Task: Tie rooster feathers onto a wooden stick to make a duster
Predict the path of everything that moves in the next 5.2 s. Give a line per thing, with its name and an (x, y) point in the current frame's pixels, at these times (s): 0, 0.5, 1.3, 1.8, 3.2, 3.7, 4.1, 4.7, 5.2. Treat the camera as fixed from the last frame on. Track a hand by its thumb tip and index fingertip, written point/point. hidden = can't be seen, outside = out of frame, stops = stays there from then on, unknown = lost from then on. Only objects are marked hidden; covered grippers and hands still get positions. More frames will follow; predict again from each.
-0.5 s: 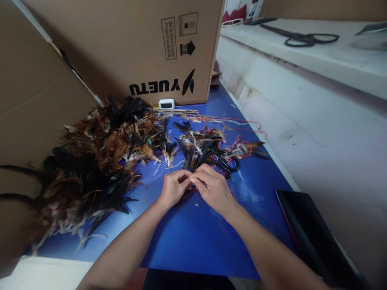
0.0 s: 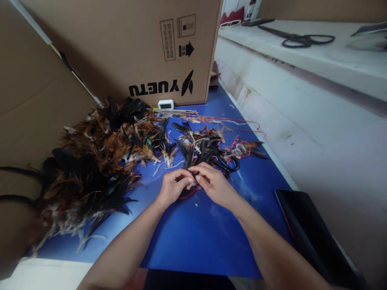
long dark rooster feather: (201, 155) (202, 157) (204, 154) (201, 153) (211, 155) stops
right hand: (199, 176)/(188, 171) (199, 177)/(193, 179) (198, 177)/(194, 181) (195, 180)/(191, 182) (198, 178)/(191, 177) (195, 174)/(190, 167) (194, 175)/(187, 174) (195, 174)/(192, 175) (200, 172)/(192, 166)

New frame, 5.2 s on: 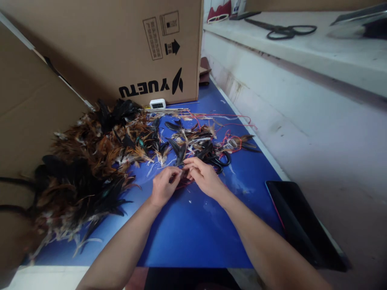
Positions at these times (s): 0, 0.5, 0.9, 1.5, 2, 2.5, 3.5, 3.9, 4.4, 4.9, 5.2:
long dark rooster feather: (201, 153) (202, 153) (201, 153) (201, 154) (201, 149) (203, 148) (204, 149) (207, 147) (204, 148) (196, 163) (192, 154)
left hand: (179, 174)/(181, 174) (181, 176)/(182, 176) (181, 176)/(182, 175) (180, 175)/(181, 173) (179, 171)/(175, 170) (178, 168)/(170, 168) (178, 169)/(169, 168) (179, 169)/(178, 169) (183, 172)/(182, 180) (177, 171)/(173, 178) (172, 168)/(168, 175)
right hand: (191, 170)/(183, 164) (188, 172)/(182, 172) (187, 173)/(180, 173) (189, 173)/(186, 175) (191, 174)/(188, 176) (192, 173)/(189, 175) (191, 175)/(188, 178) (191, 175)/(185, 175) (189, 175)/(183, 177) (212, 162)/(202, 150) (221, 151)/(217, 142)

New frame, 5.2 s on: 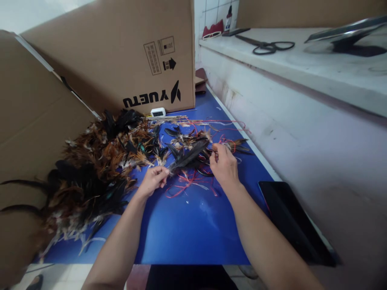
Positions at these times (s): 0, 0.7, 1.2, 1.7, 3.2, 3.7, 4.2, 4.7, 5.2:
long dark rooster feather: (189, 157) (154, 144) (152, 143) (151, 141) (149, 140) (135, 167) (75, 191) (68, 195) (126, 162)
left hand: (170, 171)/(167, 177) (155, 163)/(153, 168) (154, 162)/(155, 162) (156, 163)/(155, 166) (166, 165)/(164, 168) (149, 199)/(146, 202) (102, 222)/(101, 224) (105, 221)/(104, 224) (157, 196)/(156, 200)
right hand: (215, 154)/(210, 146) (209, 156)/(204, 149) (201, 159)/(195, 157) (199, 162)/(193, 160) (197, 165)/(190, 164) (191, 171)/(187, 170) (189, 175)/(185, 175) (173, 200)/(159, 188) (162, 215)/(163, 220)

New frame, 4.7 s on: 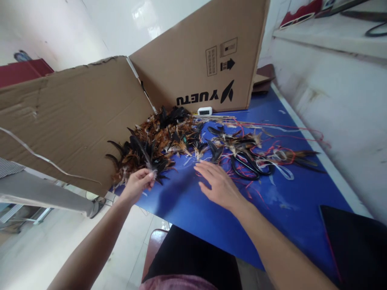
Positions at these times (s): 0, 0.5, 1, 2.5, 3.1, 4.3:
long dark rooster feather: (141, 150) (176, 137) (171, 140) (151, 146) (115, 138) (135, 150)
left hand: (155, 175)/(152, 177) (193, 168)/(191, 172) (188, 164)/(186, 168) (169, 163)/(167, 167) (132, 162)/(131, 163) unknown
right hand: (203, 181)/(194, 168) (193, 185)/(192, 191) (215, 163)/(211, 169) (245, 149)/(242, 155) (245, 150)/(242, 155) (245, 149)/(235, 157)

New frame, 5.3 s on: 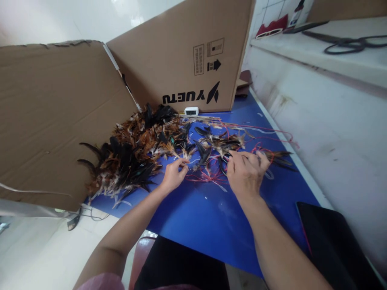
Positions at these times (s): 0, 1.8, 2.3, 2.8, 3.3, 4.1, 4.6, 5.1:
small dark feather with fluffy base: hidden hidden hidden hidden hidden hidden (213, 127) (205, 174)
left hand: (186, 167)/(190, 163) (186, 161)/(188, 149) outside (221, 229)/(225, 223) (211, 215)/(219, 211) (209, 211)/(213, 205) (207, 203)/(213, 201) (195, 173)/(199, 164)
right hand: (232, 158)/(228, 151) (292, 187)/(278, 178) unknown

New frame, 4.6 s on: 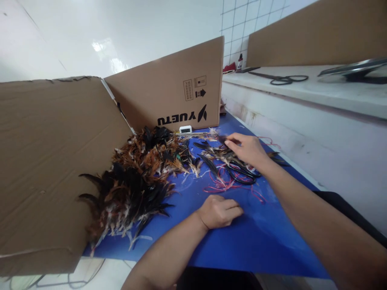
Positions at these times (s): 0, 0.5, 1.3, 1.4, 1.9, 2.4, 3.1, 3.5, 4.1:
small dark feather with fluffy base: (223, 139) (227, 184) (234, 188) (235, 186) (234, 184) (234, 175) (200, 157) stops
short black feather: (210, 166) (210, 166) (210, 166) (210, 166) (210, 166) (210, 166) (210, 166) (210, 166) (219, 166)
left hand: (237, 213)/(240, 211) (217, 185)/(219, 175) (218, 186)/(222, 179) (218, 186)/(221, 179) (214, 185)/(220, 179) (212, 182)/(215, 179) (206, 173)/(201, 172) (207, 173)/(202, 174) (208, 173)/(204, 177)
right hand: (227, 143)/(224, 143) (229, 184)/(228, 184) (234, 184)/(231, 184) (235, 183)/(232, 183) (236, 181)/(233, 179) (242, 172)/(238, 171) (227, 180)/(224, 179) (227, 178)/(226, 183) (229, 175)/(229, 177)

